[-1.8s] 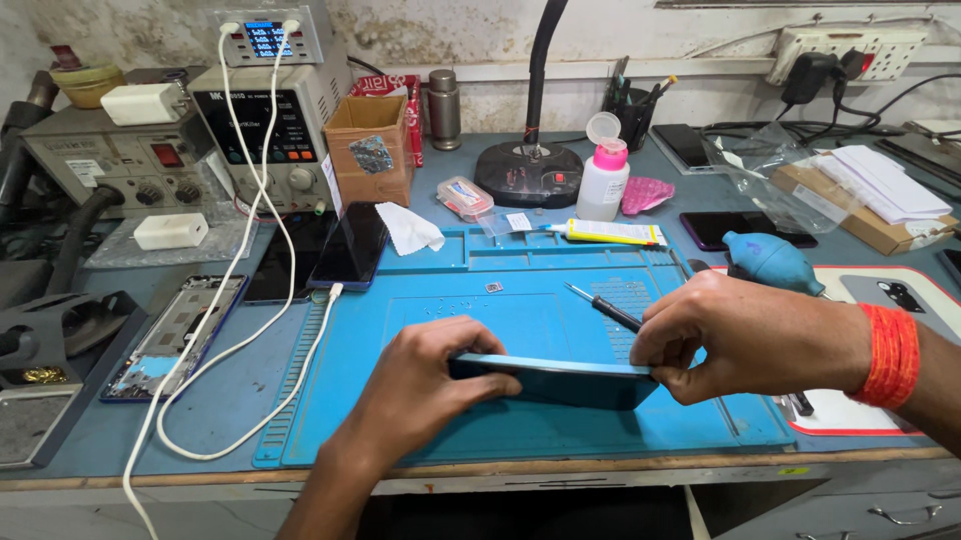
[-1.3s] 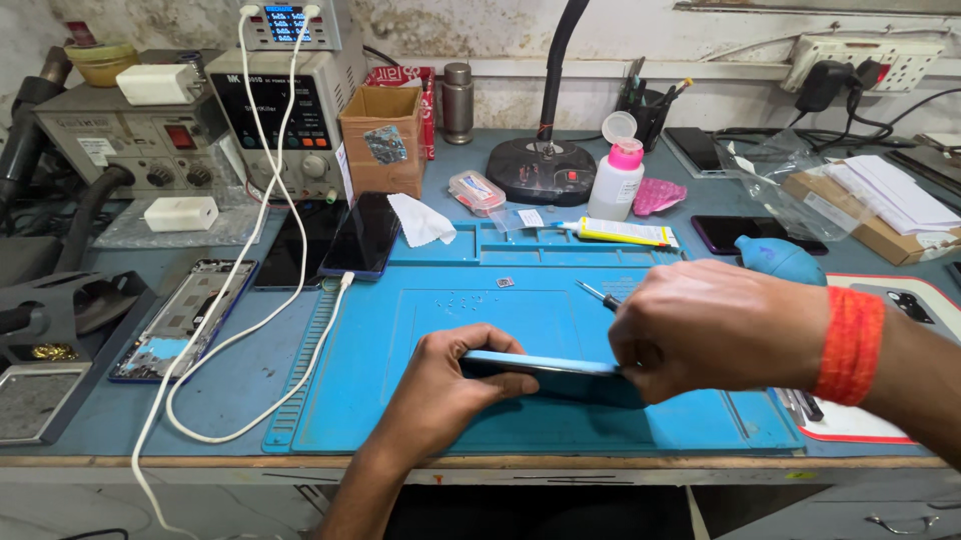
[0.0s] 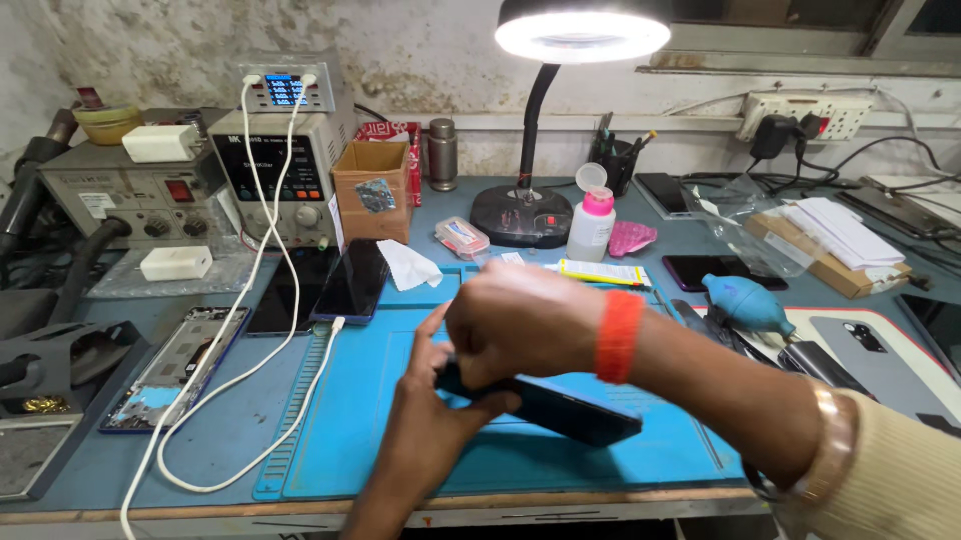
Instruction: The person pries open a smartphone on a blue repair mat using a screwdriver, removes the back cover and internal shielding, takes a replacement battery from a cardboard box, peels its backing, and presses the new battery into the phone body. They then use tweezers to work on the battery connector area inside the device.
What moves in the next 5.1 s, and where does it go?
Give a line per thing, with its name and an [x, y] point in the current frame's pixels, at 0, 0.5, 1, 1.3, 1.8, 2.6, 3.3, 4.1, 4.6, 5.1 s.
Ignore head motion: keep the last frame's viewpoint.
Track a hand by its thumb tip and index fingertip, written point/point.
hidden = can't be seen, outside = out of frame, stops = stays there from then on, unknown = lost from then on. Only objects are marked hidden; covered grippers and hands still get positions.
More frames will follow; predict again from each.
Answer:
light blue smartphone without back cover: [544, 407] [521, 372] [548, 380] [534, 367] [517, 375] [422, 380] [443, 415] [440, 415] [428, 412] [465, 395]
left hand: [516, 399]/[458, 304] [563, 397]/[515, 308] [593, 418]/[543, 306] [580, 399]/[526, 300] [560, 393]/[512, 324] [367, 352]/[356, 302] [341, 386]/[374, 333] [336, 399]/[368, 337] [310, 419]/[345, 342] [306, 435]/[407, 355]
right hand: [476, 376]/[480, 362] [566, 364]/[554, 337] [608, 395]/[588, 374] [591, 377]/[574, 347] [550, 372]/[542, 338] [517, 462]/[507, 365] [516, 523]/[513, 420] [519, 516]/[509, 456] [511, 531]/[507, 387] [552, 461]/[538, 335]

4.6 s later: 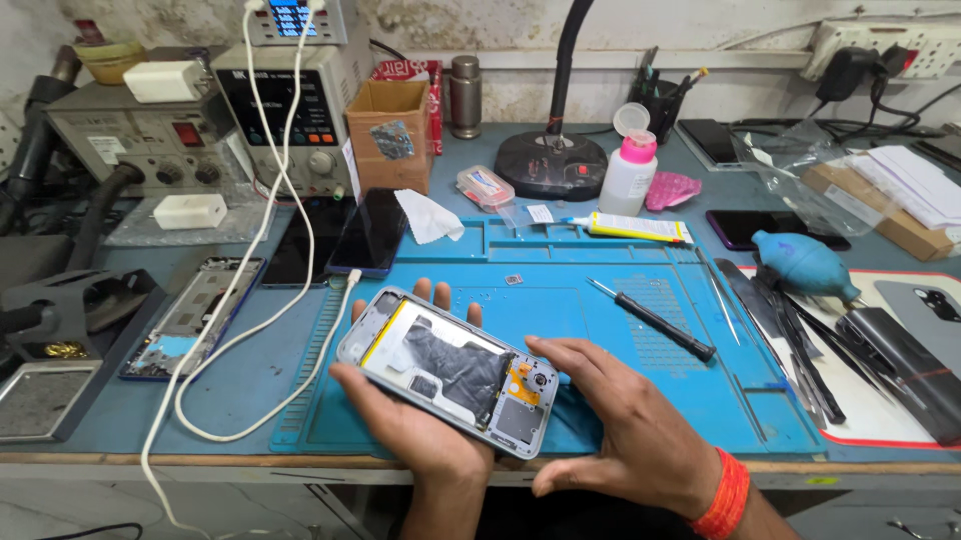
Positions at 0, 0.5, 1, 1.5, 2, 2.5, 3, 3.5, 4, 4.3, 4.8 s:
light blue smartphone without back cover: [447, 370] [488, 357] [525, 388] [488, 409] [550, 418] [567, 408] stops
flat cardboard box with hinged lid: hidden hidden hidden outside outside outside [691, 265] [592, 292] [592, 323] [590, 327] [563, 296]
left hand: [328, 373]/[363, 296] [325, 389]/[426, 312] [429, 437]/[501, 376] [492, 429]/[484, 389] [567, 456]/[523, 399] [603, 437]/[573, 403] [606, 432]/[603, 409] [605, 409]/[551, 296] [603, 406]/[540, 285] [581, 374]/[544, 278] [442, 217]/[468, 201]
right hand: [531, 491]/[531, 347] [576, 424]/[565, 295] [570, 302]/[547, 252] [700, 306]/[706, 239] [908, 378]/[957, 326] [575, 495]/[570, 445] [756, 275]/[720, 263] [641, 324]/[633, 272] [624, 358]/[616, 293] [622, 358]/[617, 300] [636, 355]/[626, 295]

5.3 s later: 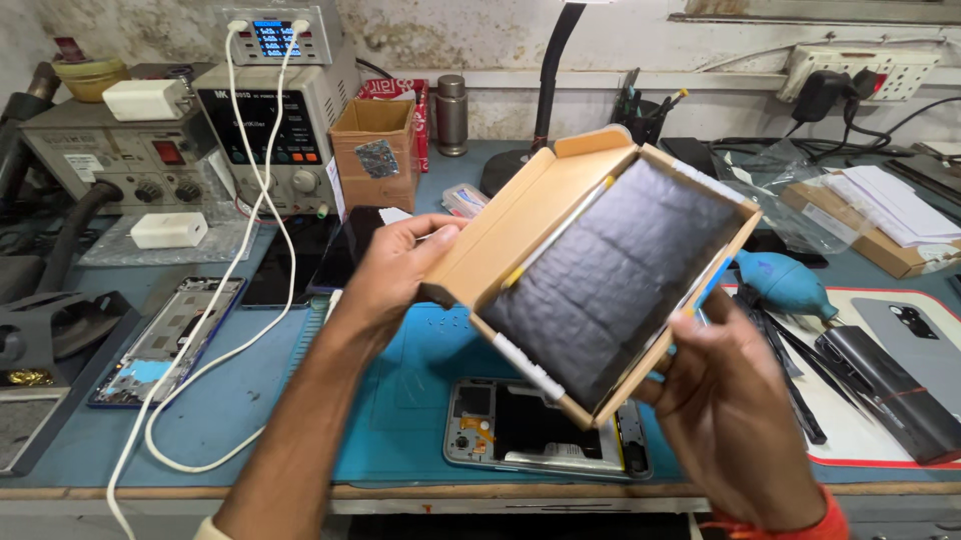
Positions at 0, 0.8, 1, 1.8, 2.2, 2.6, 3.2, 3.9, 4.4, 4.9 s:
flat cardboard box with hinged lid: [593, 278] [484, 191] [462, 215] [472, 237] [473, 232] [472, 230] [485, 202] stops
black padded sleeve: [613, 280] [491, 213] [466, 238] [463, 259] [462, 255] [465, 252] [478, 241] [432, 193] [383, 185] [340, 177]
left hand: [450, 215]/[474, 220] [399, 161]/[428, 186] [405, 172]/[421, 204] [412, 224]/[423, 210] [420, 225]/[427, 204] [420, 220]/[424, 202] [419, 182]/[423, 205] [475, 224]/[451, 148] [380, 164]/[377, 142] [314, 156]/[307, 136]
right hand: [689, 318]/[673, 260] [612, 236]/[633, 188] [564, 244]/[578, 189] [533, 279]/[528, 245] [532, 280]/[526, 231] [530, 287]/[521, 222] [533, 249]/[535, 218] [516, 218]/[495, 221] [495, 238]/[481, 239] [533, 208]/[510, 222]

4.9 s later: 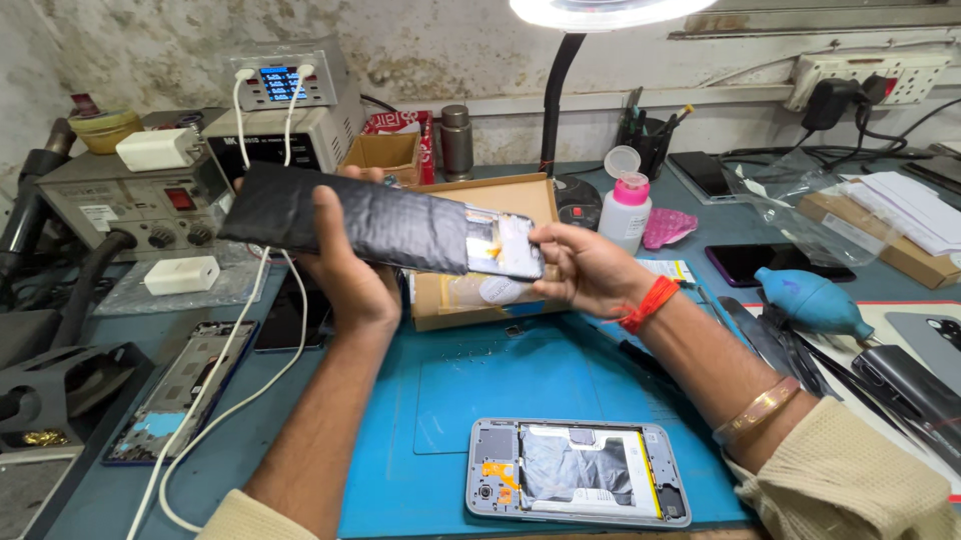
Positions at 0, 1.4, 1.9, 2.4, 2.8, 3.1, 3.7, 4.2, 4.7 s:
black padded sleeve: [348, 219] [459, 253] [445, 273] stops
replacement screen assembly with orange flex cable: [488, 243] [524, 185] [495, 284] [471, 281] [487, 286] [487, 290] [501, 337] [529, 364] [539, 359]
silver metal tweezers: [721, 329] [721, 329] [721, 329] [721, 329] [737, 360] [731, 352] [672, 196] [613, 265] [602, 286]
left hand: [322, 195]/[315, 174] [434, 237]/[383, 227] [442, 213]/[531, 242] [445, 221]/[521, 225] [452, 208]/[512, 179] [456, 212]/[516, 184] [489, 230]/[549, 246] [505, 240]/[587, 272] [507, 242]/[582, 272]
right hand: [543, 231]/[520, 246] [614, 181]/[591, 173] [576, 209]/[549, 209] [654, 266]/[657, 264] [720, 328]/[735, 320] [722, 335]/[753, 340] [676, 226]/[672, 206] [593, 274]/[601, 256] [582, 294]/[583, 276]

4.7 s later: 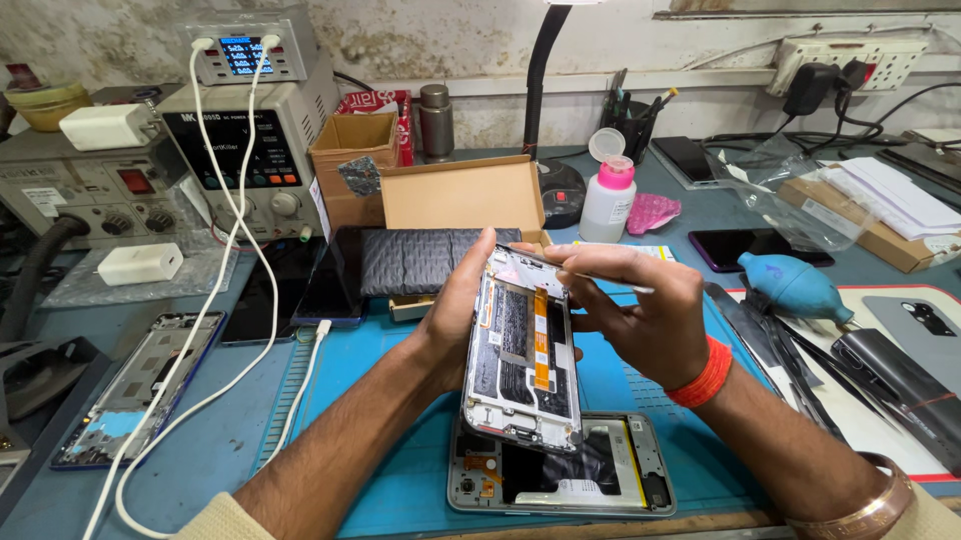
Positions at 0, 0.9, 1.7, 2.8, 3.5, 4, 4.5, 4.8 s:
replacement screen assembly with orange flex cable: [522, 348] [526, 345] [529, 350] [459, 289] [457, 285] [460, 285] [486, 281] [494, 269]
silver metal tweezers: [589, 273] [582, 291] [599, 306] [587, 277] [577, 302] [640, 222] [696, 343] [696, 343]
left hand: [490, 228]/[566, 259] [488, 224]/[546, 254] [492, 229]/[544, 256] [400, 196]/[445, 222] [395, 191]/[444, 217] [393, 188]/[442, 205] [385, 194]/[450, 174] [391, 203]/[442, 168]
right hand: [566, 281]/[567, 263] [559, 291]/[558, 278] [562, 294]/[556, 282] [580, 292]/[573, 283] [578, 315]/[566, 308] [639, 263]/[627, 224] [638, 286]/[641, 257] [581, 286]/[548, 268]

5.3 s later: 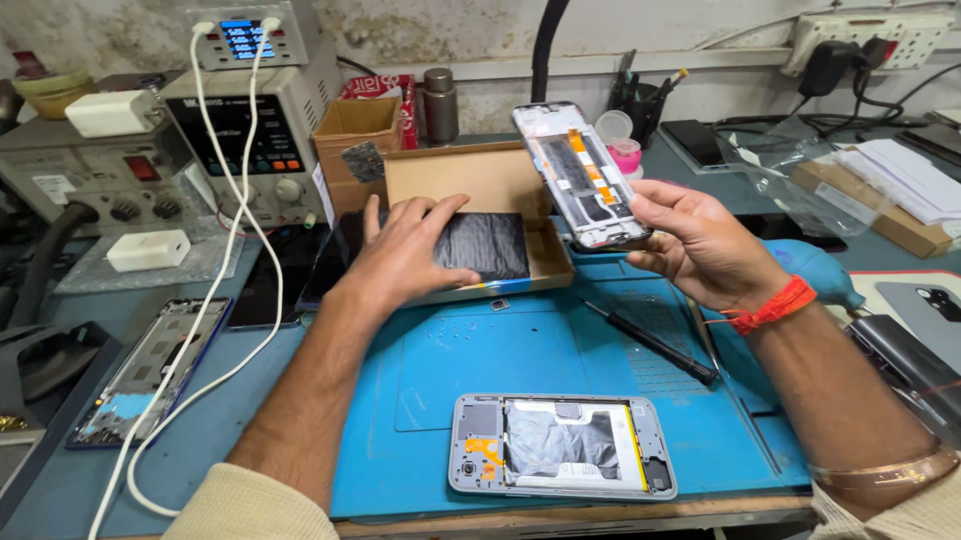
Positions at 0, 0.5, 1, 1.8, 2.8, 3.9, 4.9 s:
black padded sleeve: [458, 246] [451, 244] [440, 194] [463, 232] [519, 236] [510, 260] [489, 265]
replacement screen assembly with orange flex cable: [581, 177] [579, 179] [589, 197] [599, 243] [646, 165] hidden hidden
left hand: [473, 289]/[461, 200] [450, 294]/[464, 201] [441, 245]/[429, 149] [461, 285]/[470, 183] [517, 290]/[507, 166] [534, 313]/[533, 192] [492, 263]/[501, 200]
right hand: [640, 199]/[609, 189] [640, 204]/[612, 190] [656, 190]/[627, 186] [647, 212]/[618, 215] [628, 212]/[622, 192] [598, 228]/[560, 210] [581, 239]/[570, 213]

